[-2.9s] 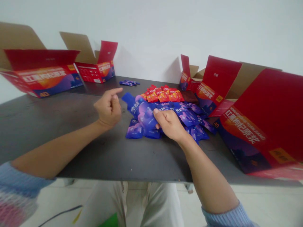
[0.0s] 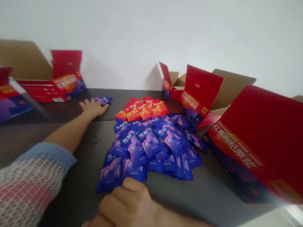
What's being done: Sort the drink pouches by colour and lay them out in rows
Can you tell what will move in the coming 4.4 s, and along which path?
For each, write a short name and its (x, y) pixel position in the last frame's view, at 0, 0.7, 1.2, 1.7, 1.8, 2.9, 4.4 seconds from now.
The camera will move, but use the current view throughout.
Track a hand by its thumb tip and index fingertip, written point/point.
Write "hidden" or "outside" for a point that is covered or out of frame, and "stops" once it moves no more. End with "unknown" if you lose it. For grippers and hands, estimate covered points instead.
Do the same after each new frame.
purple drink pouch: (101, 102) (77, 115) (93, 130) (122, 159) (130, 150) (113, 152) (120, 158)
left hand: (109, 106)/(102, 103) (77, 123)/(71, 114) unknown

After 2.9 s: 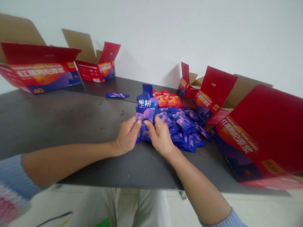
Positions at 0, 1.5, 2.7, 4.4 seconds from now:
purple drink pouch: (146, 111) (148, 117) (148, 132) hidden
left hand: (142, 120)/(142, 127) (144, 121)/(142, 125) (148, 121)/(142, 122) (108, 94)/(104, 92)
right hand: (145, 120)/(145, 122) (154, 113)/(155, 118) (148, 119)/(149, 123) (167, 115)/(173, 108)

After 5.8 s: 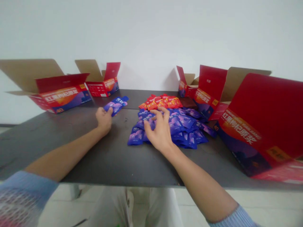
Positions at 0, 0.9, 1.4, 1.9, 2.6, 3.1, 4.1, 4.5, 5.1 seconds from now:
purple drink pouch: (122, 108) (147, 127) (142, 120) (140, 121) (136, 122) (133, 129) (138, 129) (142, 128) (137, 139)
right hand: (146, 121)/(150, 111) (152, 113)/(156, 127) (141, 121)/(149, 132) (140, 122)/(148, 133) (135, 133)/(139, 123) (130, 146)/(135, 129) (145, 126)/(149, 135) (148, 124)/(150, 134) (138, 139)/(144, 144)

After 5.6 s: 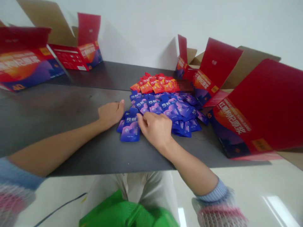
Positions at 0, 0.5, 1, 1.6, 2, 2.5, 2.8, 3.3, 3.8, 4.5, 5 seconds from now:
bunch of purple drink pouches: hidden hidden hidden hidden (145, 109) (135, 106) (113, 99) (115, 101) (128, 103) (113, 98) (115, 99)
left hand: (122, 101)/(119, 112) (116, 97)/(123, 110) (111, 94)/(120, 104) (110, 95)/(118, 105) (124, 103)/(133, 102) (137, 113)/(135, 110) (116, 102)/(114, 102) (114, 104)/(113, 103) (118, 100)/(119, 103) (121, 100)/(117, 94) (121, 102)/(120, 93)
right hand: (139, 115)/(144, 123) (178, 101)/(179, 101) (163, 111)/(176, 101) (164, 104)/(170, 104) (152, 97)/(150, 111) (153, 102)/(157, 97) (174, 105)/(180, 99) (174, 98)/(178, 101) (125, 91)/(134, 96) unknown

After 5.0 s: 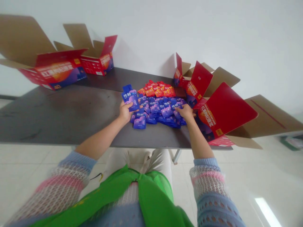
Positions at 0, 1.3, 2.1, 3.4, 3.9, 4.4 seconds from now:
bunch of purple drink pouches: (131, 100) (131, 98) (133, 100) (132, 100) (136, 100) (139, 101)
left hand: (135, 102)/(133, 96) (135, 101)/(136, 98) (136, 103)/(137, 100) (136, 105)/(137, 99) (141, 106)/(138, 98) (137, 107)/(141, 105)
right hand: (175, 108)/(181, 107) (166, 98)/(167, 97) (171, 98)/(172, 104) (160, 112)/(168, 105) (144, 101)/(153, 96) (132, 100)/(143, 95)

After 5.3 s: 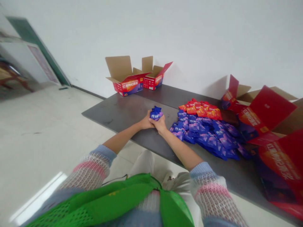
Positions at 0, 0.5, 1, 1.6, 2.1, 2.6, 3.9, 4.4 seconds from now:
bunch of purple drink pouches: (156, 115) (151, 115) (149, 111) (146, 107) (139, 101) (135, 99) (139, 101) (139, 101)
left hand: (157, 129)/(155, 113) (151, 123)/(151, 117) unknown
right hand: (149, 120)/(157, 115) (145, 126)/(154, 122) (155, 132)/(161, 123) (162, 131)/(170, 123) (170, 133)/(179, 126) (179, 135)/(189, 130) (189, 133)/(195, 127) (186, 135)/(193, 128)

